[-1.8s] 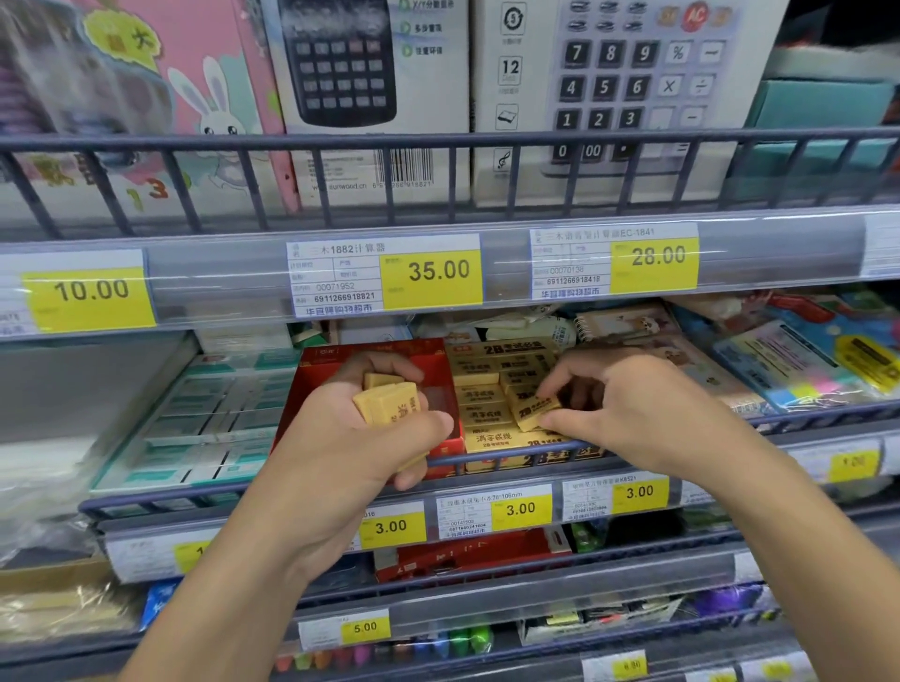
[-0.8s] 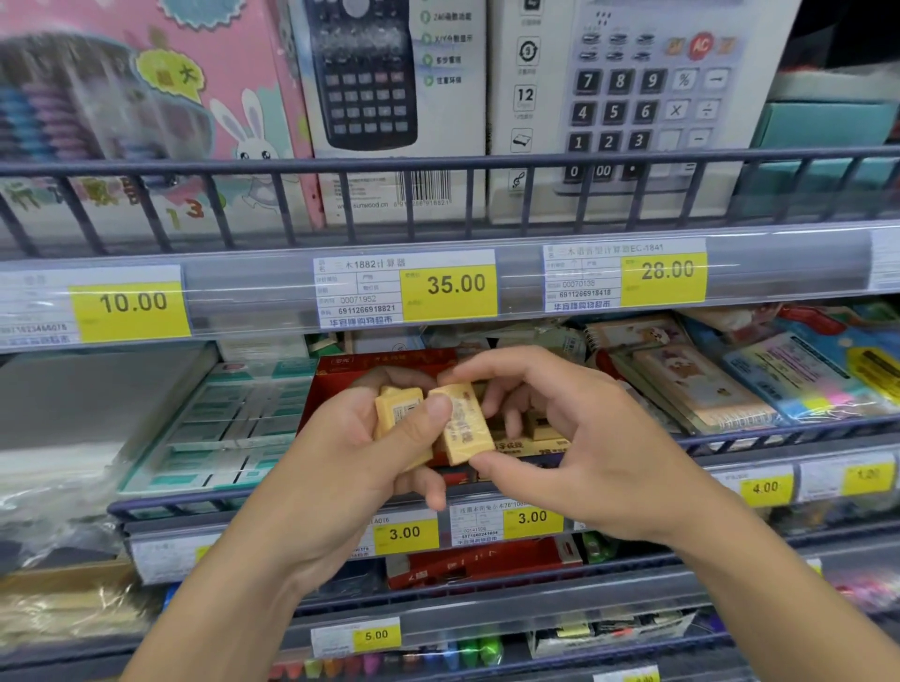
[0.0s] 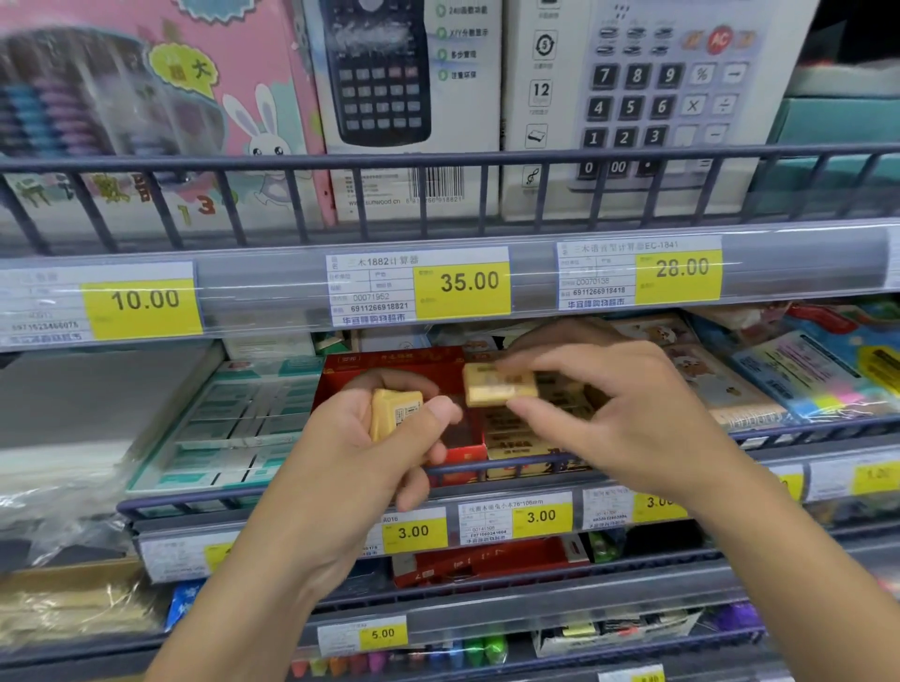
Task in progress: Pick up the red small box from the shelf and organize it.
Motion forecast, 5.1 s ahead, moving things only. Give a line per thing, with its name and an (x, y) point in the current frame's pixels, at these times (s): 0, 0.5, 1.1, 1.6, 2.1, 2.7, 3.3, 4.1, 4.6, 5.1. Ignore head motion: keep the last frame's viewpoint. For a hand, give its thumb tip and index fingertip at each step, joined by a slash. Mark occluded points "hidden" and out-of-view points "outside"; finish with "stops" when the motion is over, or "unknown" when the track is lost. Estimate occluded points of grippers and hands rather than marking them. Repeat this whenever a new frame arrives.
small yellow eraser: (399, 412) (380, 414) (424, 420) (460, 418) (472, 413) (463, 413) (486, 392) (486, 416) (521, 403) (515, 420)
small yellow eraser: hidden hidden (379, 412) (385, 420) (395, 427) (400, 433) (396, 420) (403, 413) (380, 387) (400, 397)
left hand: (449, 408)/(442, 407) (407, 409)/(408, 423) (426, 392)/(448, 401) (430, 399)/(456, 411) (442, 411)/(458, 408) (470, 428)/(453, 407) (459, 420)/(447, 406) (475, 423)/(470, 408) (402, 397)/(423, 398) (407, 400)/(424, 381)
right hand: (510, 401)/(494, 365) (500, 392)/(489, 378) (475, 390)/(458, 357) (474, 425)/(468, 402) (486, 417)/(470, 375) (470, 448)/(455, 381) (494, 419)/(489, 369) (497, 440)/(486, 385) (524, 415)/(519, 396) (503, 426)/(502, 418)

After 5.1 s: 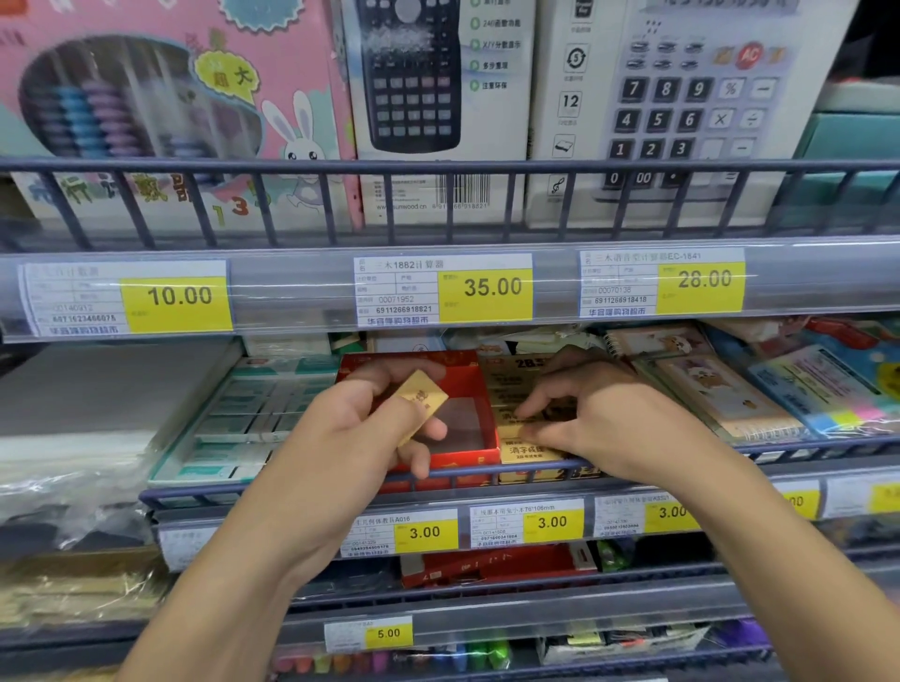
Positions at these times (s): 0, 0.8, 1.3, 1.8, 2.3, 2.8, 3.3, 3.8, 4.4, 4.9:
small yellow eraser: (418, 399) (511, 400) (522, 444) (524, 452) (524, 452) hidden hidden hidden hidden hidden
left hand: (424, 402)/(442, 384) (488, 418)/(471, 397) (476, 472)/(462, 450) (456, 453)/(462, 423) outside outside outside outside outside outside
right hand: (517, 431)/(515, 423) (528, 418)/(521, 394) (532, 445)/(528, 441) (521, 435)/(507, 411) outside outside outside outside outside outside

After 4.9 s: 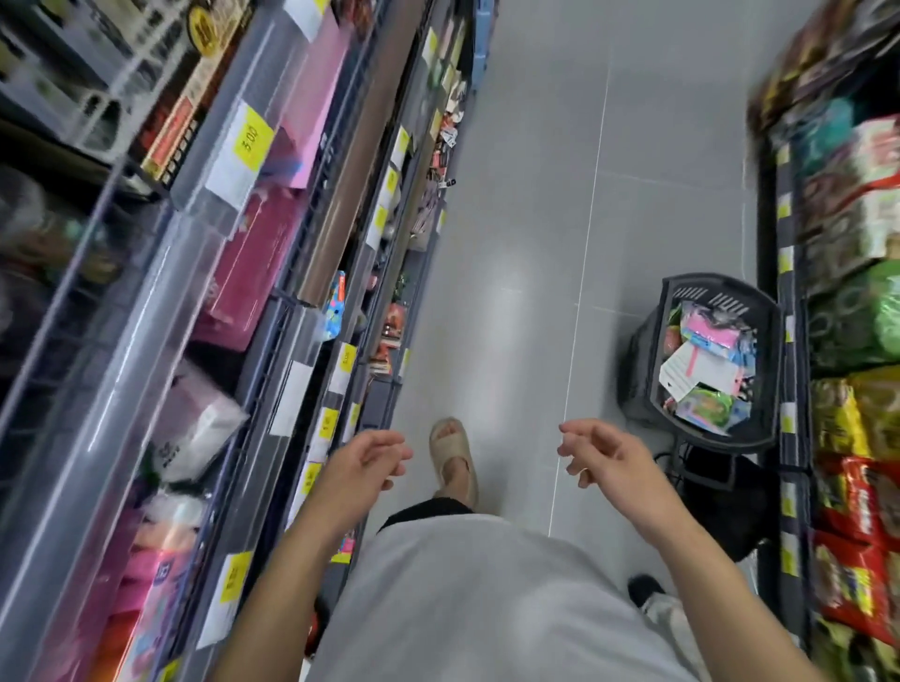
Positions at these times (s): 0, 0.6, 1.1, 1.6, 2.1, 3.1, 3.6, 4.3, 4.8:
left hand: (400, 449)/(403, 442) (383, 215)/(382, 216) outside outside unknown
right hand: (569, 441)/(560, 433) (540, 245)/(531, 242) outside unknown

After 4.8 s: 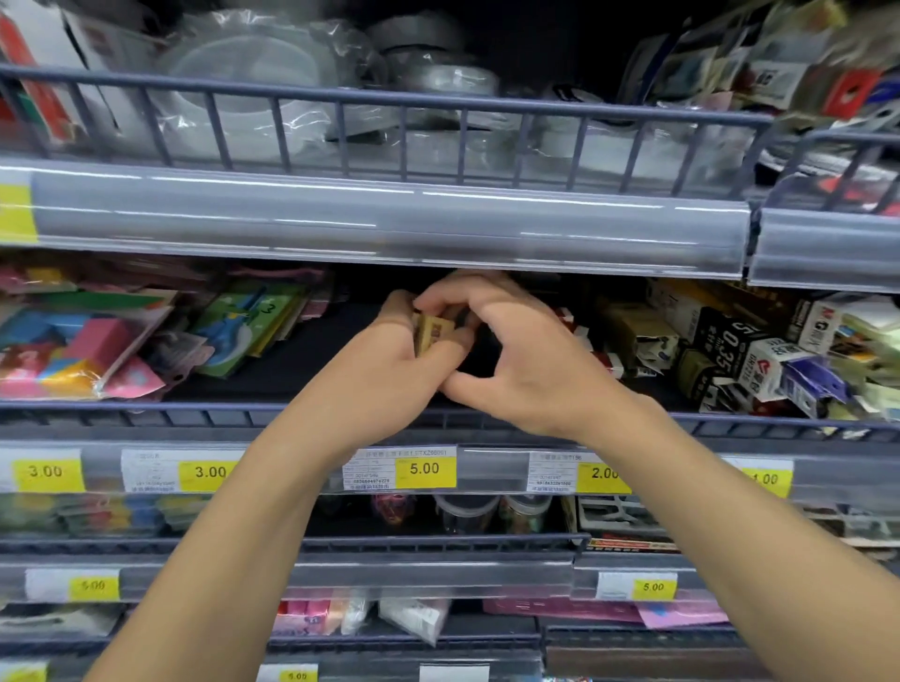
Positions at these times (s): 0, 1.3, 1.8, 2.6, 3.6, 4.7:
small yellow eraser: (437, 335) (462, 324) (447, 332) (450, 329) (414, 327) (420, 321)
small red and white eraser box: hidden (501, 347) (471, 344) (476, 327) (438, 326) (440, 320)
small red and white eraser box: hidden hidden hidden (506, 331) (458, 323) (459, 315)
small red and white eraser box: (521, 377) (521, 377) (521, 377) hidden (514, 369) (480, 319)
left hand: (467, 325)/(441, 323) (480, 310)/(499, 313) (499, 338)/(494, 330) (507, 312)/(495, 309) (482, 326)/(464, 302) (500, 332)/(464, 298)
right hand: (442, 371)/(417, 301) (498, 333)/(505, 309) (578, 341)/(562, 307) (508, 347)/(515, 311) (524, 363)/(497, 345) (573, 330)/(557, 296)

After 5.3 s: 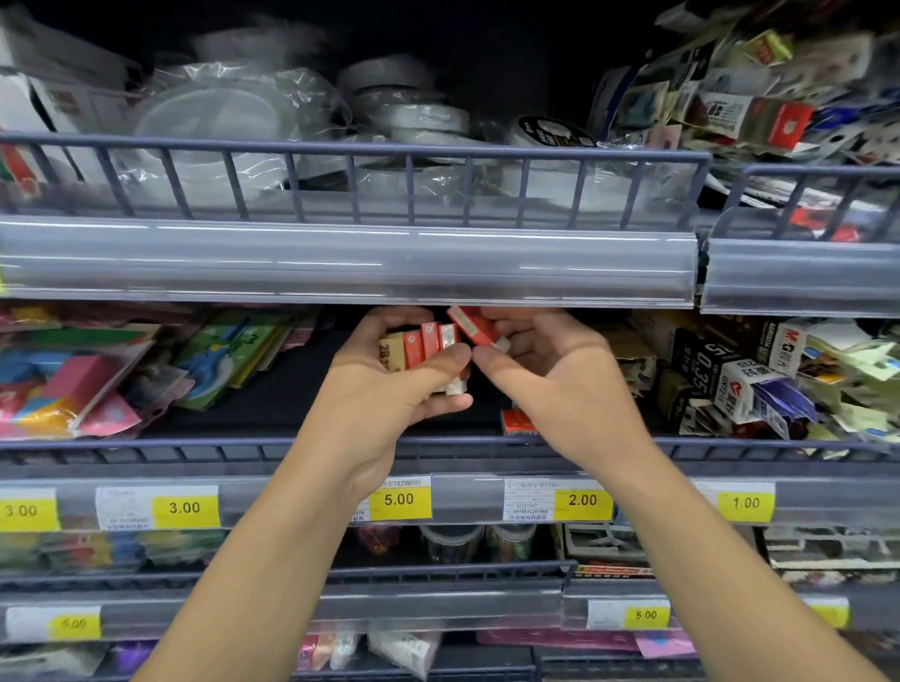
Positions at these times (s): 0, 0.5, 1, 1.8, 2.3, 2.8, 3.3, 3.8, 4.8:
small yellow eraser: (394, 353) (404, 355) hidden hidden hidden hidden (384, 345) (381, 347) outside
small red and white eraser box: (477, 328) (447, 350) (405, 367) (403, 364) (402, 364) (402, 370) (398, 371) (396, 374) outside
small red and white eraser box: (517, 420) (517, 420) (517, 420) (523, 414) (439, 342) (431, 359) (429, 370) (425, 375) outside
small red and white eraser box: hidden hidden hidden hidden hidden hidden (535, 371) (535, 367) outside
left hand: (467, 353)/(434, 321) (492, 362)/(450, 325) (460, 369)/(441, 331) (468, 352)/(440, 326) (461, 350)/(437, 327) (456, 337)/(440, 326) (451, 348)/(440, 326) (452, 350)/(435, 329) outside/(339, 675)
right hand: (478, 349)/(480, 326) (453, 383)/(454, 341) (533, 370)/(530, 344) (527, 413)/(526, 399) (468, 350)/(463, 330) (458, 374)/(450, 339) (544, 387)/(534, 350) (539, 376)/(542, 352) outside

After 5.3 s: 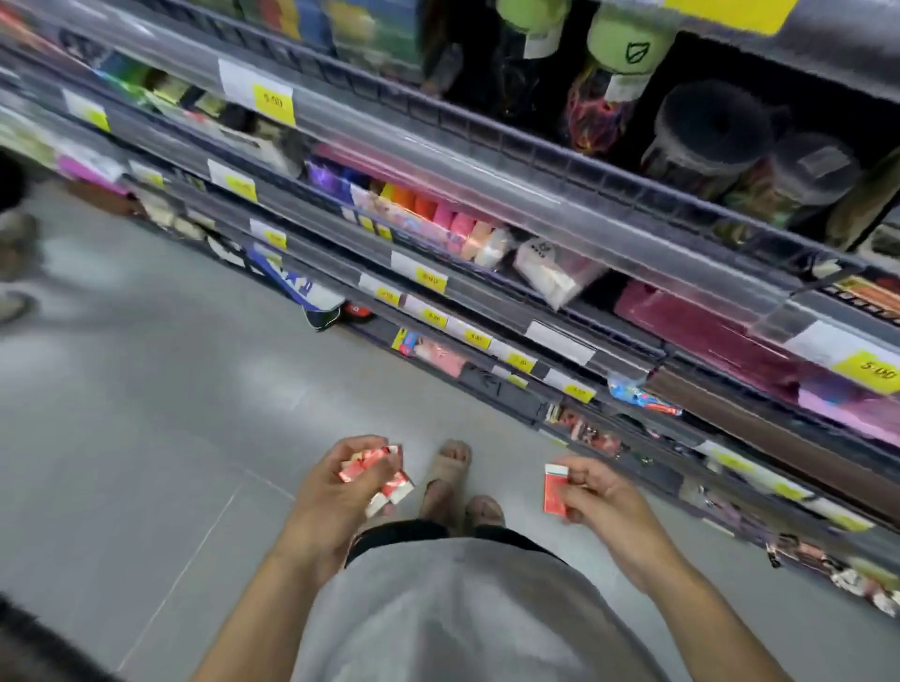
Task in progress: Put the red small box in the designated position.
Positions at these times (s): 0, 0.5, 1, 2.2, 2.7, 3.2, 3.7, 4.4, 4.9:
small red and white eraser box: (360, 481) (145, 595) outside outside outside outside outside outside outside
small red and white eraser box: (390, 477) (176, 567) outside outside outside outside outside outside outside
small red and white eraser box: (555, 489) (320, 447) (153, 402) outside outside outside outside outside hidden
left hand: (397, 461)/(392, 451) (175, 545)/(168, 536) outside outside outside outside outside outside outside
right hand: (552, 487)/(548, 471) (325, 449)/(306, 431) (156, 403)/(139, 386) outside outside outside outside outside outside

